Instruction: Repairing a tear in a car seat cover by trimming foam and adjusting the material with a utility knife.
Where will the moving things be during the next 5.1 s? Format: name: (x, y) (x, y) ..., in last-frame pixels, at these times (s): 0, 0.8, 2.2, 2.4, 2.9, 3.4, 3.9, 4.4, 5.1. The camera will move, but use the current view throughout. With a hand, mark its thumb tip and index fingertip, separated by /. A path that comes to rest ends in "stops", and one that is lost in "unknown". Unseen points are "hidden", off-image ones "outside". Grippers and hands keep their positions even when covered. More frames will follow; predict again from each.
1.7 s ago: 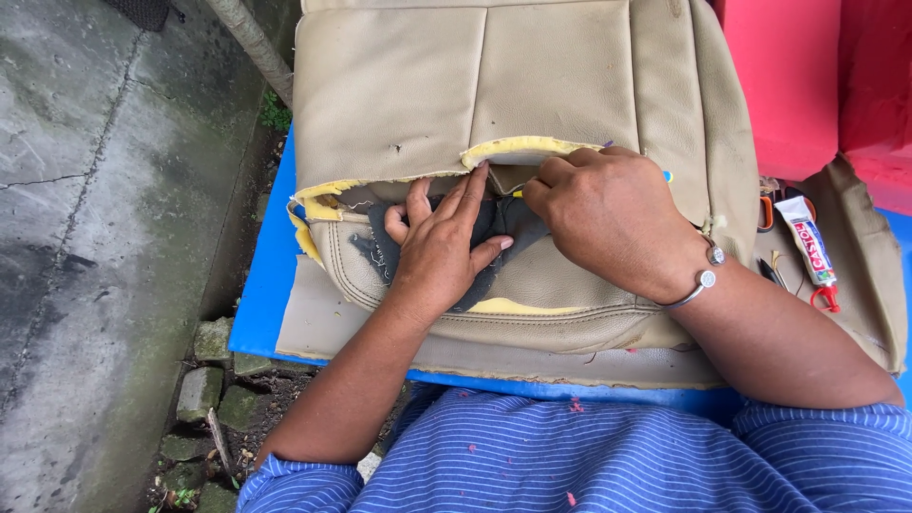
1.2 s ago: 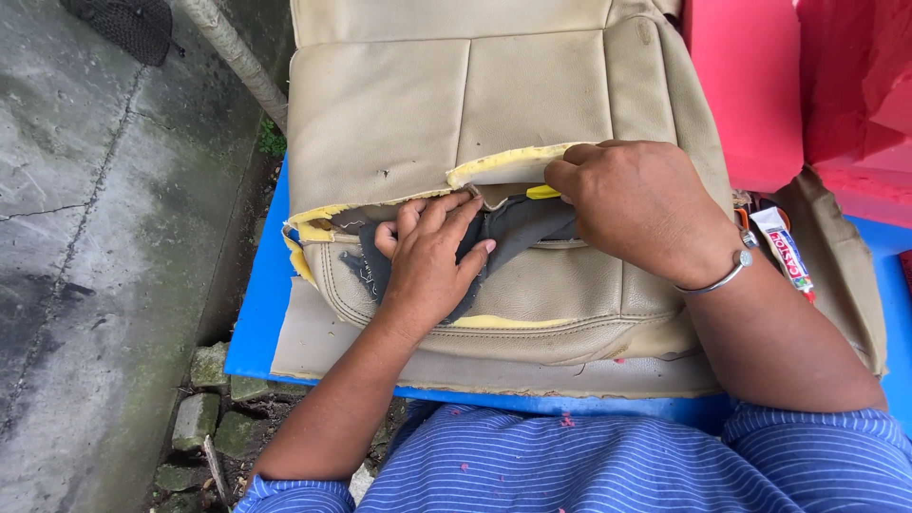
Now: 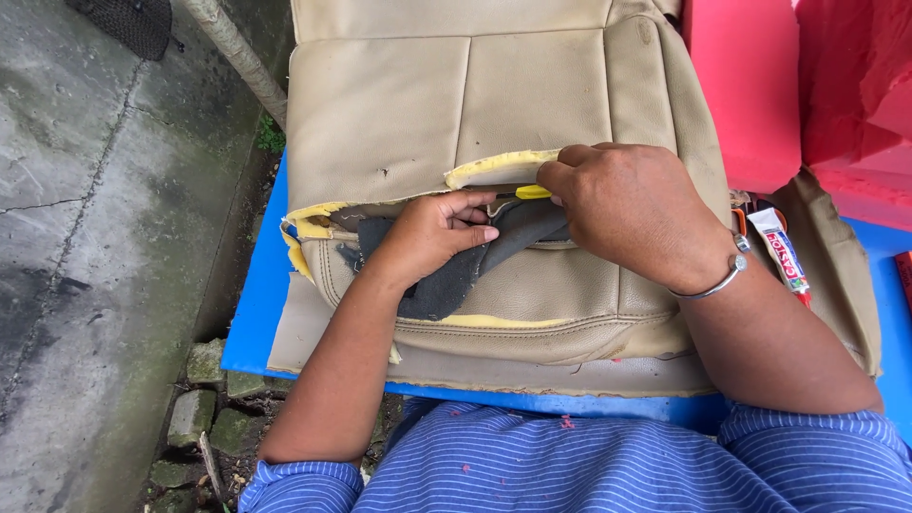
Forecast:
yellow utility knife: (534, 191) (533, 192) (519, 161) (520, 144) (521, 162) (514, 167) (508, 170) (520, 142) (521, 134)
beige leather car seat cover: (502, 135) (497, 135) (496, 103) (497, 88) (505, 109) (507, 103) (505, 99) (508, 97) (515, 86)
left hand: (494, 237)/(496, 193) (485, 218)/(489, 181) (491, 193)/(485, 148) (496, 177)/(491, 134) (498, 200)/(489, 143) (499, 197)/(491, 139) (495, 200)/(490, 135) (508, 175)/(503, 118) (503, 168)/(497, 105)
right hand: (566, 195)/(558, 196) (561, 193)/(555, 196) (568, 162)/(544, 166) (568, 146)/(543, 152) (570, 167)/(546, 168) (557, 167)/(540, 174) (530, 174)/(526, 177) (551, 138)/(535, 147) (552, 133)/(539, 141)

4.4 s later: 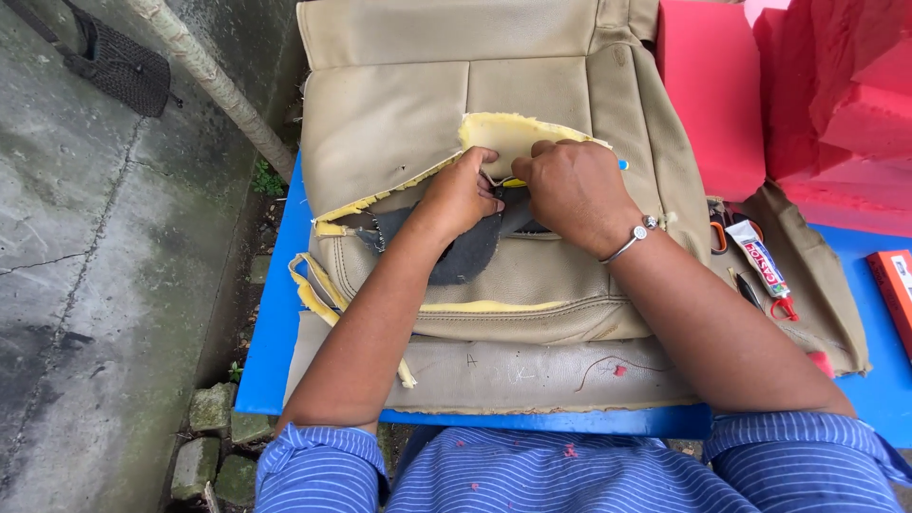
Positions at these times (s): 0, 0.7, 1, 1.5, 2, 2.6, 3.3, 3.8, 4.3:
yellow utility knife: (514, 182) (515, 175) (510, 181) (516, 180) (508, 182) (544, 167) (540, 156) (537, 169) (530, 172)
left hand: (504, 210)/(495, 158) (500, 204)/(490, 148) (499, 208)/(487, 149) (503, 206)/(488, 143) (502, 213)/(489, 143) (488, 179)/(482, 164) (499, 204)/(491, 180) (504, 206)/(494, 171) (504, 200)/(497, 164)
right hand: (543, 178)/(529, 186) (543, 173)/(532, 180) (535, 178)/(529, 188) (539, 181)/(533, 186) (526, 191)/(524, 194) (562, 171)/(557, 161) (558, 166)/(554, 157) (556, 171)/(554, 173) (556, 171)/(546, 174)

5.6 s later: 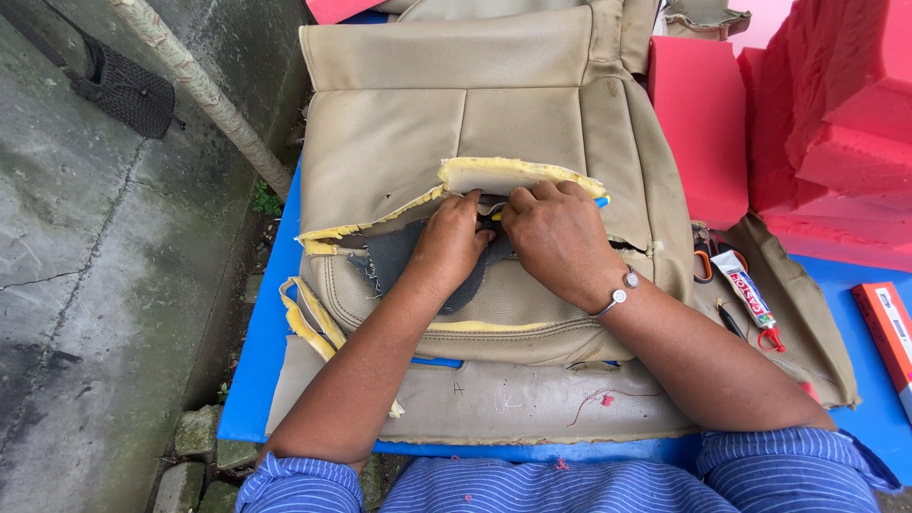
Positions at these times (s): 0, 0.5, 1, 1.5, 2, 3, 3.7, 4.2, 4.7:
yellow utility knife: (497, 217) (538, 200) (529, 199) (503, 213) (492, 220) (504, 221) (486, 231) (503, 218) (504, 222)
left hand: (489, 235)/(476, 190) (495, 227)/(470, 211) (482, 225)/(479, 218) (484, 240)/(481, 227) (482, 242)/(480, 233) (481, 247)/(482, 239) stops
right hand: (520, 217)/(518, 220) (558, 206)/(560, 204) (551, 208)/(543, 204) (540, 206)/(519, 211) (519, 221)/(508, 221) (530, 219)/(528, 228) (508, 230)/(507, 236) (536, 209)/(528, 223) (534, 214)/(529, 225)

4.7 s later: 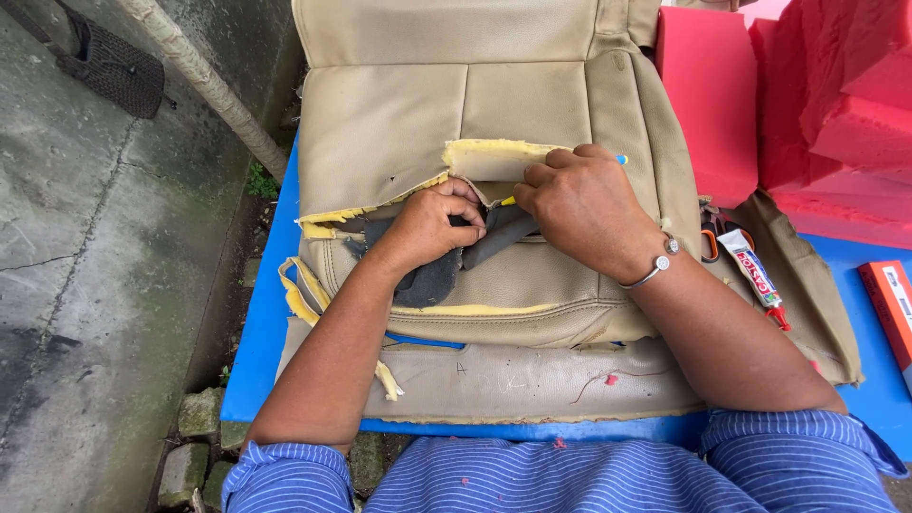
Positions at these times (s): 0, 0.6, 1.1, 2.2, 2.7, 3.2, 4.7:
yellow utility knife: (509, 201) (521, 181) (513, 188) (506, 194) (503, 192) (535, 169) (504, 193)
left hand: (482, 234)/(485, 224) (492, 218)/(488, 206) (478, 207)/(487, 194) (497, 225)/(490, 193) (497, 228)/(492, 193) (498, 222)/(481, 197) (498, 224)/(488, 190)
right hand: (540, 192)/(535, 204) (554, 183)/(543, 186) (541, 198)/(533, 192) (535, 184)/(524, 187) (530, 182)/(531, 189) (585, 156)/(551, 155) (524, 185)/(527, 194)

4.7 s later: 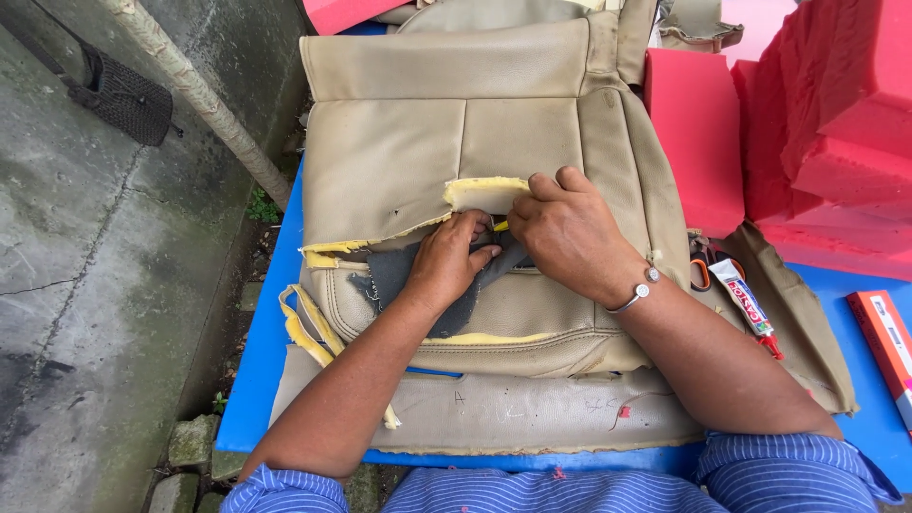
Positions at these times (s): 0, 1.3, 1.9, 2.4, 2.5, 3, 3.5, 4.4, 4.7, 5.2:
yellow utility knife: (502, 225) (505, 228) (531, 208) (515, 221) (513, 223) (508, 229) (542, 205) (544, 219) (542, 212) (542, 208)
left hand: (496, 253)/(486, 221) (495, 255)/(486, 221) (505, 238)/(488, 230) (495, 252)/(492, 248) (494, 254)/(490, 249) (492, 254)/(486, 247) (491, 250)/(485, 234) (496, 244)/(490, 236) (491, 217)/(491, 221) (478, 220)/(491, 210)
right hand: (521, 217)/(525, 226) (527, 219)/(529, 227) (564, 199)/(564, 212) (540, 209)/(541, 216) (538, 211)/(540, 220) (529, 221)/(532, 226) (588, 194)/(583, 204) (577, 214)/(568, 218) (582, 211)/(570, 214) (581, 208)/(568, 207)

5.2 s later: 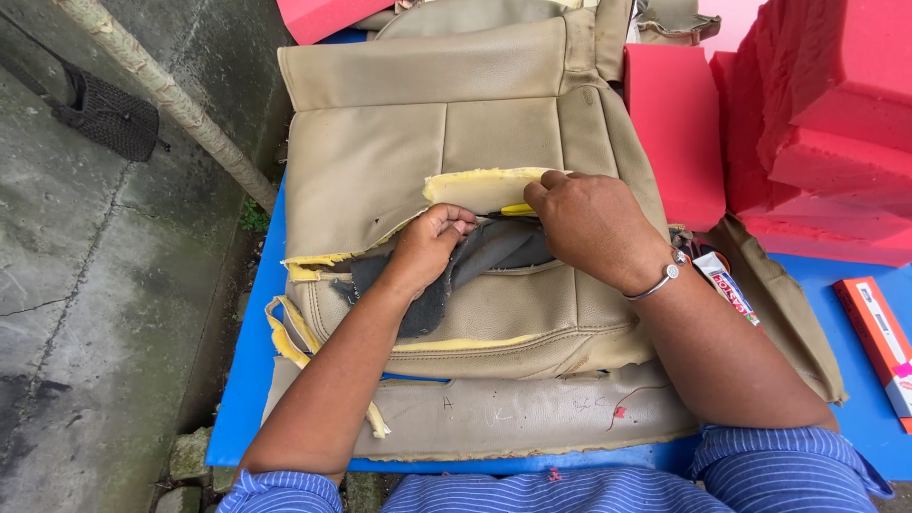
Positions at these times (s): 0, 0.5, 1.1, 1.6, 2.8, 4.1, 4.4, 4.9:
yellow utility knife: (519, 209) (517, 207) (506, 222) (492, 228) (534, 213) (535, 210) (519, 212) (514, 254)
left hand: (460, 223)/(473, 213) (476, 234)/(475, 210) (488, 253)/(477, 214) (488, 257)/(477, 214) (493, 251)/(482, 216) (486, 271)/(479, 246) (467, 248)/(473, 253) (495, 281)/(484, 280)
right hand: (557, 208)/(545, 208) (557, 216)/(545, 207) (546, 222)/(542, 226) (528, 222)/(523, 230) (583, 213)/(570, 214) (552, 216)/(549, 206) (537, 225)/(535, 208) (548, 263)/(548, 258)

